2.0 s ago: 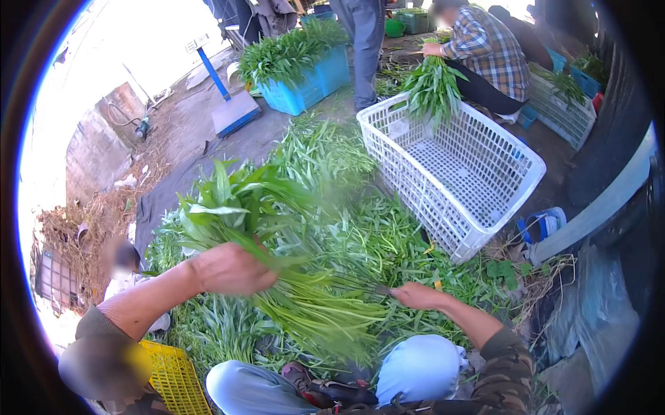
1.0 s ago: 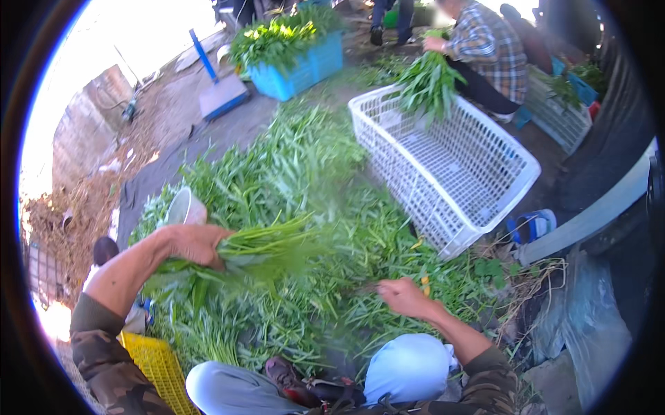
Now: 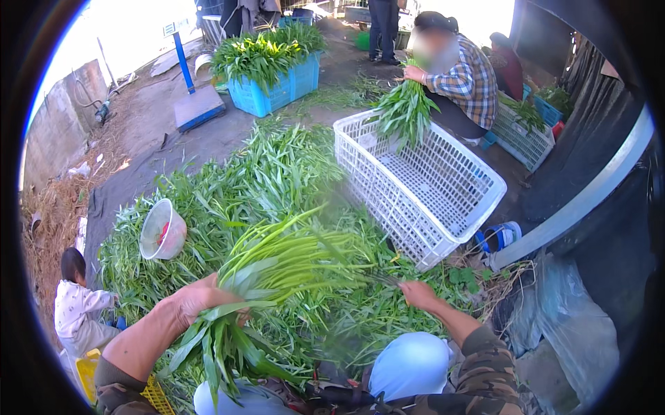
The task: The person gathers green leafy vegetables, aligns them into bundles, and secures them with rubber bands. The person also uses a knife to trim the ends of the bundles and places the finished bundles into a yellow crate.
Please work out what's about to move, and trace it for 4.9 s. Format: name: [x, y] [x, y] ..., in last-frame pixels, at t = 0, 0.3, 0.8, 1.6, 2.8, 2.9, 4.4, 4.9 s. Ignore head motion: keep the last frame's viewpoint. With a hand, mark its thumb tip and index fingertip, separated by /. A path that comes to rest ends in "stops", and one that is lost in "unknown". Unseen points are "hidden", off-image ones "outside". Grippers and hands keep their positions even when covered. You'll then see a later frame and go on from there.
bunch of leafy greens: [247, 285] [239, 267] [240, 295] [223, 282] [226, 254] [230, 254] [271, 259] [274, 262]
black wire hand rake: [382, 279] [383, 302] [373, 277] [403, 296] [335, 293] [335, 294] hidden hidden
left hand: [246, 310]/[254, 293] [239, 276]/[243, 271] [239, 313]/[247, 300] [217, 306]/[223, 287] [216, 286]/[235, 280] [220, 284]/[239, 277] [263, 275]/[288, 263] [271, 285]/[292, 271]
right hand: [399, 285]/[404, 292] [397, 309]/[401, 315] [388, 289]/[394, 293] [408, 301]/[414, 312] [362, 288]/[375, 300] [360, 291]/[375, 301] [327, 270]/[335, 275] [357, 258]/[357, 260]

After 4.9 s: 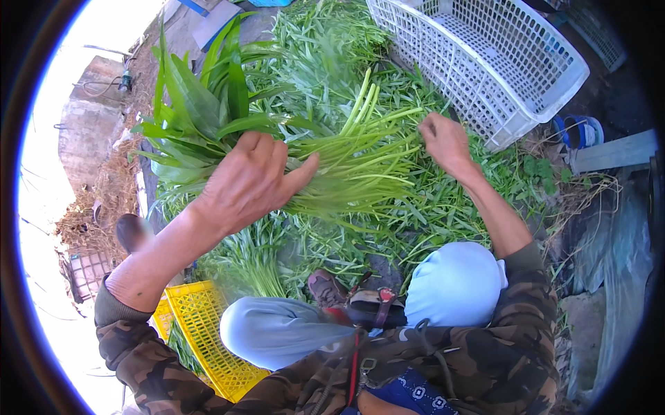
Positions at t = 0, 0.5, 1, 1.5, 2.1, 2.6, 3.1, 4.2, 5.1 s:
bunch of leafy greens: [283, 147] [286, 148] [290, 150] [295, 150] [293, 157] [289, 173] [291, 173] [300, 181] [268, 171]
left hand: [282, 177]/[309, 155] [283, 179]/[309, 157] [282, 176]/[314, 159] [286, 178]/[317, 160] [280, 183]/[318, 168] [277, 194]/[315, 180] [279, 199]/[315, 185] [293, 204]/[321, 190] [257, 200]/[260, 169]
right hand: [411, 131]/[413, 134] [415, 116]/[420, 119] [407, 130]/[414, 132] [394, 141]/[388, 142] [386, 161]/[383, 164] [387, 172]/[392, 172] [394, 158]/[395, 165] [369, 168]/[374, 165] [439, 165]/[444, 161]

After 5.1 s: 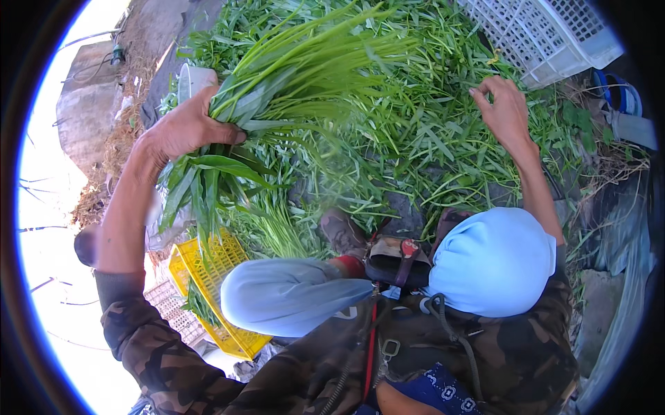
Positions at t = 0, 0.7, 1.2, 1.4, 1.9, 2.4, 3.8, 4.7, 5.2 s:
bunch of leafy greens: [255, 104] [276, 119] [295, 118] [302, 121] [307, 123] [303, 126] [324, 139] [287, 109] [306, 104]
left hand: [242, 141]/[247, 103] [262, 163]/[268, 124] [290, 164]/[293, 131] [295, 169]/[298, 141] [291, 174]/[290, 136] [289, 174]/[282, 137] [306, 186]/[311, 159] [268, 153]/[283, 133] [303, 149]/[306, 133]
right hand: [472, 93]/[479, 89] [437, 72]/[435, 75] [427, 67]/[433, 73] [385, 73]/[393, 78] [434, 75]/[434, 70] [460, 70]/[461, 70] [426, 59]/[411, 58] [404, 100]/[409, 113] [378, 109]/[386, 120]

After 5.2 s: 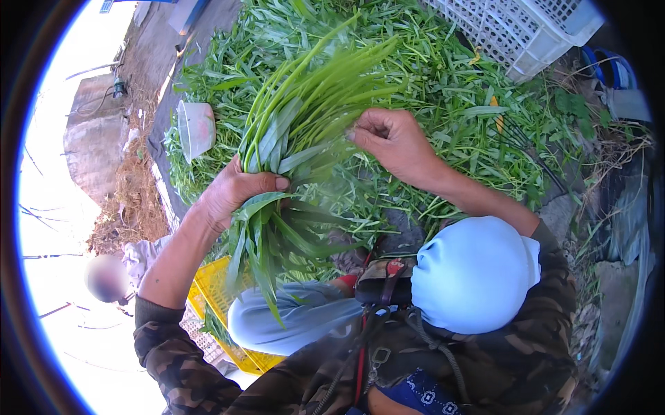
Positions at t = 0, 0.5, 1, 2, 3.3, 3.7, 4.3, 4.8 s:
bunch of leafy greens: [281, 140] [273, 161] [269, 190] [273, 109] [282, 27] [351, 94] [352, 109] [345, 112]
left hand: [281, 184]/[286, 166] [260, 206]/[265, 168] [226, 241]/[250, 191] [236, 132]/[268, 112] [285, 98]/[333, 82] [357, 145]/[384, 146] [356, 165]/[366, 155] [353, 164]/[358, 159]
right hand: [351, 134]/[361, 143] [407, 99]/[416, 36] [359, 191]/[308, 94] [370, 162]/[334, 162] [296, 89]/[309, 78] [360, 151]/[368, 150] [359, 155]/[371, 146] [349, 164]/[359, 148]

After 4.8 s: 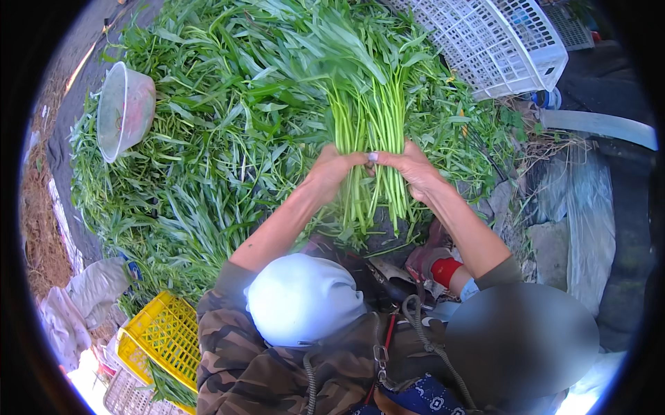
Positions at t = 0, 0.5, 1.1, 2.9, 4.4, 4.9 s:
bunch of leafy greens: [367, 104] [348, 74] [343, 81] [361, 97] stops
left hand: [367, 158]/[368, 155] [193, 124]/[196, 122] [161, 100]/[164, 102] [383, 155]/[380, 140] stops
right hand: [375, 158]/[376, 142] [504, 94]/[490, 75] [534, 107]/[521, 89] [389, 131]/[394, 126] [385, 122]/[385, 120] [373, 141]/[377, 133]

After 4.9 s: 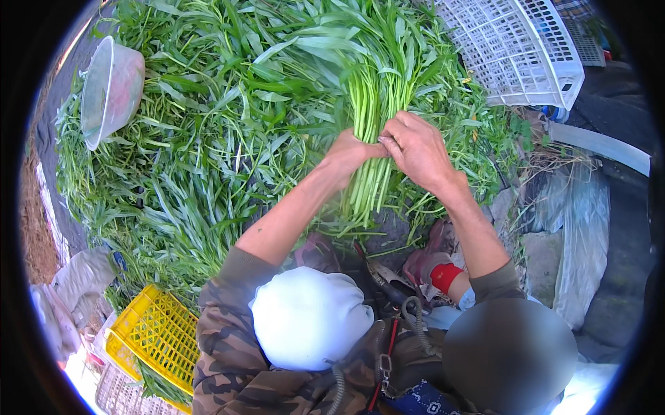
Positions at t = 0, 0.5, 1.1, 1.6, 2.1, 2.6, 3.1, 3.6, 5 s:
left hand: [392, 152]/[388, 137] [391, 155]/[386, 139] [392, 153]/[386, 140] [393, 153]/[389, 141] [399, 165]/[396, 146] [394, 172]/[391, 157] [394, 173]/[389, 155] [388, 175]/[384, 155] [383, 170]/[380, 155]
right hand: [386, 142]/[391, 133] [388, 125]/[388, 104] [396, 123]/[397, 122] [429, 121]/[404, 127] [407, 137]/[388, 135] [399, 118]/[400, 104] [405, 124]/[401, 107] [402, 119]/[395, 105] [463, 97]/[463, 96]

